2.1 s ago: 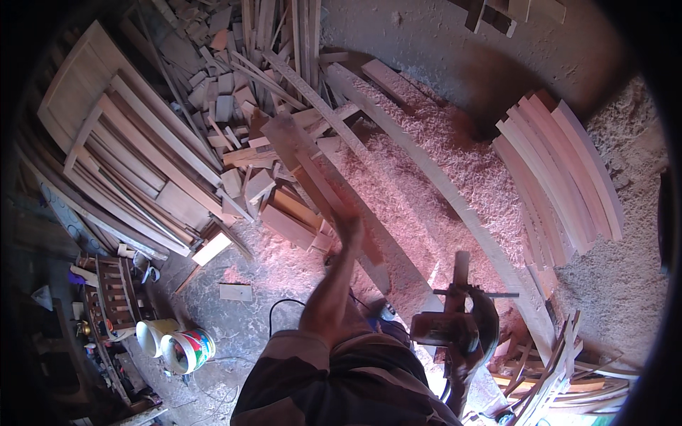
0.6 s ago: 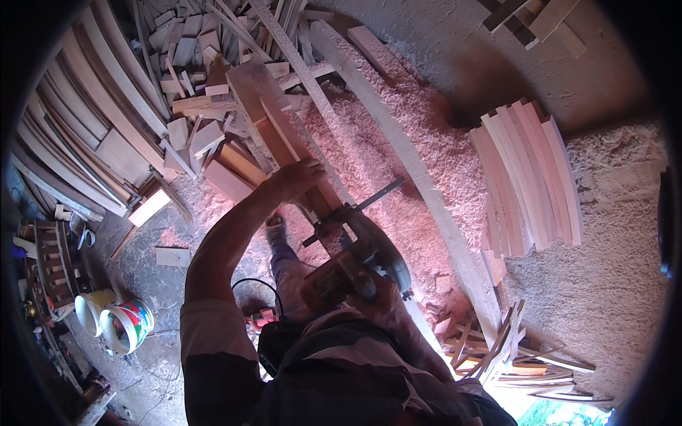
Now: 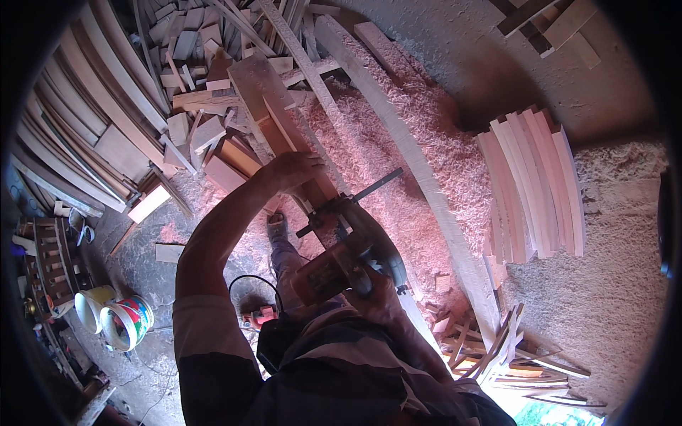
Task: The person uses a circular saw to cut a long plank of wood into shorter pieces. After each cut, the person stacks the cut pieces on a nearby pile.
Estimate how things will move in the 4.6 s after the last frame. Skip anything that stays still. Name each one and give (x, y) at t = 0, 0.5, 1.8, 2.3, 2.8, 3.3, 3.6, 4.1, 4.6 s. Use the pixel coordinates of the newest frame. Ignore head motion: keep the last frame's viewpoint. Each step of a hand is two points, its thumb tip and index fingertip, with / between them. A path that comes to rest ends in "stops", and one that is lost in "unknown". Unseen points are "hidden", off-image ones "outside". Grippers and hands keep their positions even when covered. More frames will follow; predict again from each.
circular saw with guide fence: (350, 253) (336, 233) (314, 190) (302, 172) (291, 156) (283, 143) (276, 133) (266, 116) (260, 109)
short reddish wooden board: (298, 154) (294, 146) (287, 134) (280, 125) (271, 105) (266, 90) hidden hidden hidden
left hand: (305, 178)/(322, 167) (293, 169)/(312, 152) (274, 147)/(294, 124) (266, 133)/(287, 112) (261, 127)/(266, 96) (237, 178)/(250, 175) (232, 166)/(242, 157) (223, 149)/(233, 141) (220, 139)/(228, 132)
right hand: (346, 294)/(353, 261) (336, 272)/(340, 240) (310, 233)/(320, 198) (296, 211)/(306, 182) (284, 192)/(297, 167) (273, 172)/(284, 151) (267, 163)/(280, 142) (256, 144)/(271, 125) (252, 132)/(263, 116)

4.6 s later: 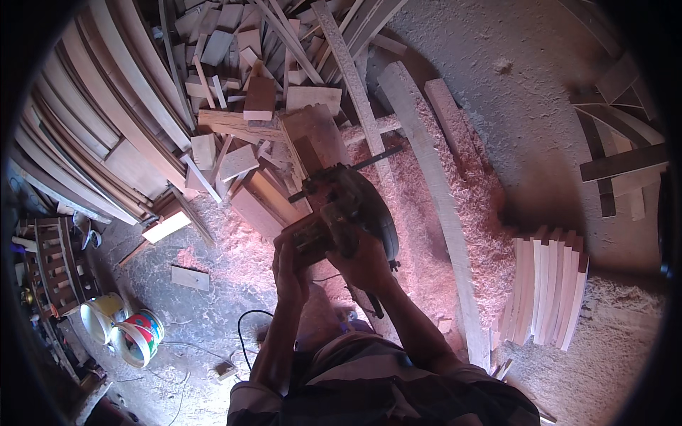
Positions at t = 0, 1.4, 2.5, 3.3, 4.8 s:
circular saw with guide fence: (337, 216) (446, 344) (423, 368) (421, 367) (427, 364)
short reddish wooden board: hidden (372, 259) (370, 280) (358, 292) (366, 269)
left hand: (286, 242)/(294, 232) (377, 232)/(342, 215) (370, 265)/(341, 240) (344, 284)/(322, 268) (371, 250)/(349, 232)
right hand: (331, 252)/(340, 226) (438, 364)/(447, 348) (408, 385)/(421, 375) (403, 385)/(417, 373) (411, 382)/(421, 374)

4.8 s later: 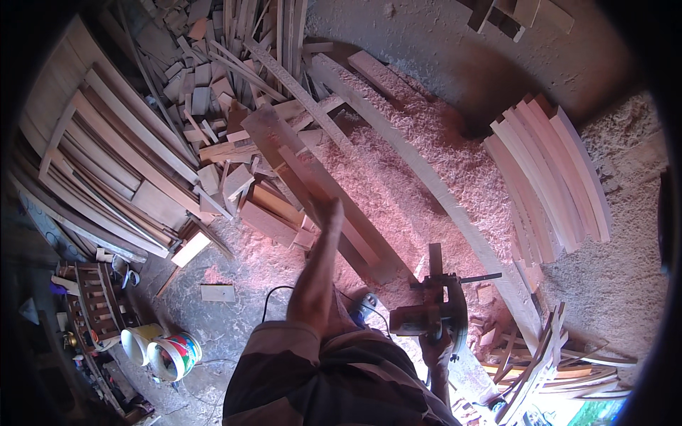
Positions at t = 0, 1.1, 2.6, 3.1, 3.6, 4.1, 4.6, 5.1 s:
circular saw with guide fence: (435, 309) (377, 290) (351, 256) (338, 236) (327, 222) (313, 203) (300, 190) (294, 179)
short reddish wooden board: (328, 211) (315, 198) (307, 183) (301, 174) (297, 165) (288, 157) (264, 138) (264, 138)
left hand: (335, 198)/(313, 189) (332, 243)/(346, 211) (314, 208)/(329, 190) (300, 197)/(317, 177) (295, 186)/(311, 168) (286, 174)/(302, 156) (278, 170)/(268, 148) (256, 207)/(269, 203)
right hand: (421, 335)/(432, 324) (377, 324)/(382, 299) (353, 291)/(355, 265) (337, 272)/(342, 243) (325, 259)/(332, 229) (310, 237)/(317, 213) (296, 222)/(306, 197) (286, 206)/(296, 186)

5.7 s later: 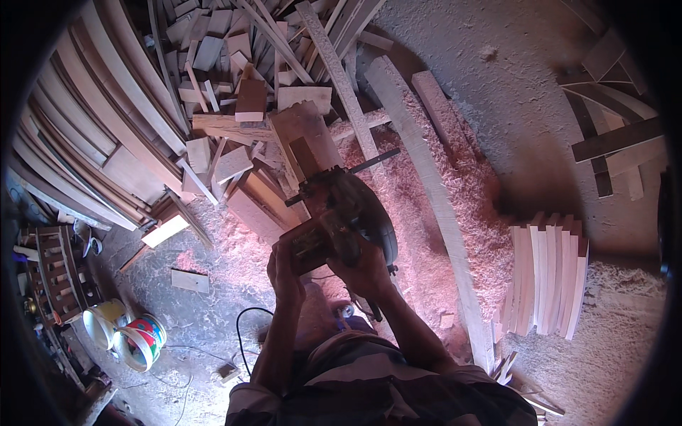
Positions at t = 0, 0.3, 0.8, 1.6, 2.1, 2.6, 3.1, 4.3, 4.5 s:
circular saw with guide fence: (337, 222) (334, 210) (329, 201) (294, 118) (433, 232) (437, 353) (427, 374) stops
short reddish wooden board: (340, 197) (340, 197) (340, 197) (340, 197) (340, 197) (340, 197) (340, 197) (336, 283) (309, 293)
left hand: (279, 245)/(292, 241) (274, 237)/(287, 230) (269, 229)/(282, 221) (230, 152)/(243, 139) (370, 240)/(364, 225) (389, 356)/(404, 331) (390, 371)/(412, 353) (333, 277)/(326, 256) (302, 289)/(297, 269)
right hand: (330, 262)/(340, 235) (326, 250)/(337, 223) (320, 240)/(331, 213) (288, 157)/(300, 126) (417, 271)/(431, 245) (425, 371)/(440, 363) (411, 384)/(423, 376) stops

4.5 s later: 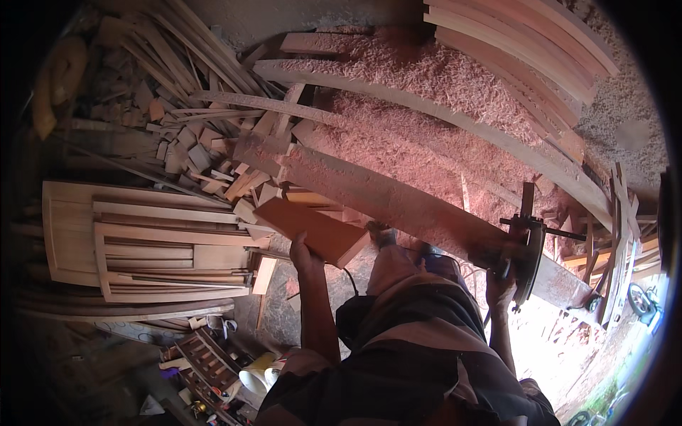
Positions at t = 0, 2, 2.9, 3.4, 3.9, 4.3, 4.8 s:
circular saw with guide fence: (516, 251) (513, 255) (517, 249) (516, 247) (517, 244) (516, 249) (448, 228)
short reddish wooden board: (311, 231) hidden (308, 207) stops
short pinkish wooden board: (554, 16) (533, 4) (364, 185) (347, 182) (335, 178) (322, 174) (319, 173)
left hand: (307, 232)/(304, 222) outside (377, 176)/(340, 186) (367, 184)/(337, 192) (348, 177)/(322, 181) (333, 167)/(308, 173) (320, 179)/(293, 168)
right hand: (490, 270)/(506, 257) (470, 267)/(490, 249) (491, 266)/(507, 251) (491, 265)/(508, 250) (492, 265)/(510, 250) (501, 267)/(516, 253) (459, 269)/(462, 246)

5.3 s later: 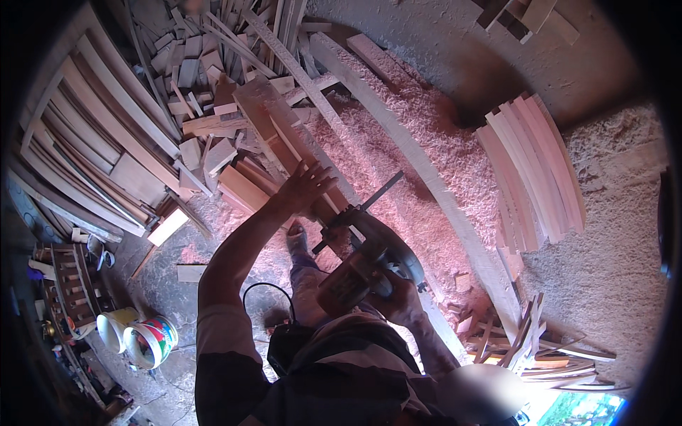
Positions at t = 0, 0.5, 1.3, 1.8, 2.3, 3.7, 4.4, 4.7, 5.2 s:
circular saw with guide fence: (365, 262) (360, 252) (350, 242) (339, 223) (329, 205) (309, 179) (301, 167) (295, 159) (283, 144)
short pinkish wooden board: (306, 162) (308, 163) (305, 158) (302, 158) (300, 151) (289, 138) (275, 110) stops
left hand: (316, 198)/(333, 178) (315, 189)/(331, 177) (311, 188)/(326, 174) (302, 169)/(314, 158) (290, 159)/(306, 146) (276, 155)/(297, 135) (256, 200)/(269, 196) (249, 190)/(261, 181) (239, 175)/(249, 169)
right hand: (370, 295)/(372, 267) (356, 288)/(363, 258) (355, 277)/(357, 245) (343, 261)/(345, 232) (331, 243)/(334, 216) (305, 211)/(311, 181) (291, 194)/(300, 170) (285, 185)/(294, 162) (271, 167)/(281, 146)

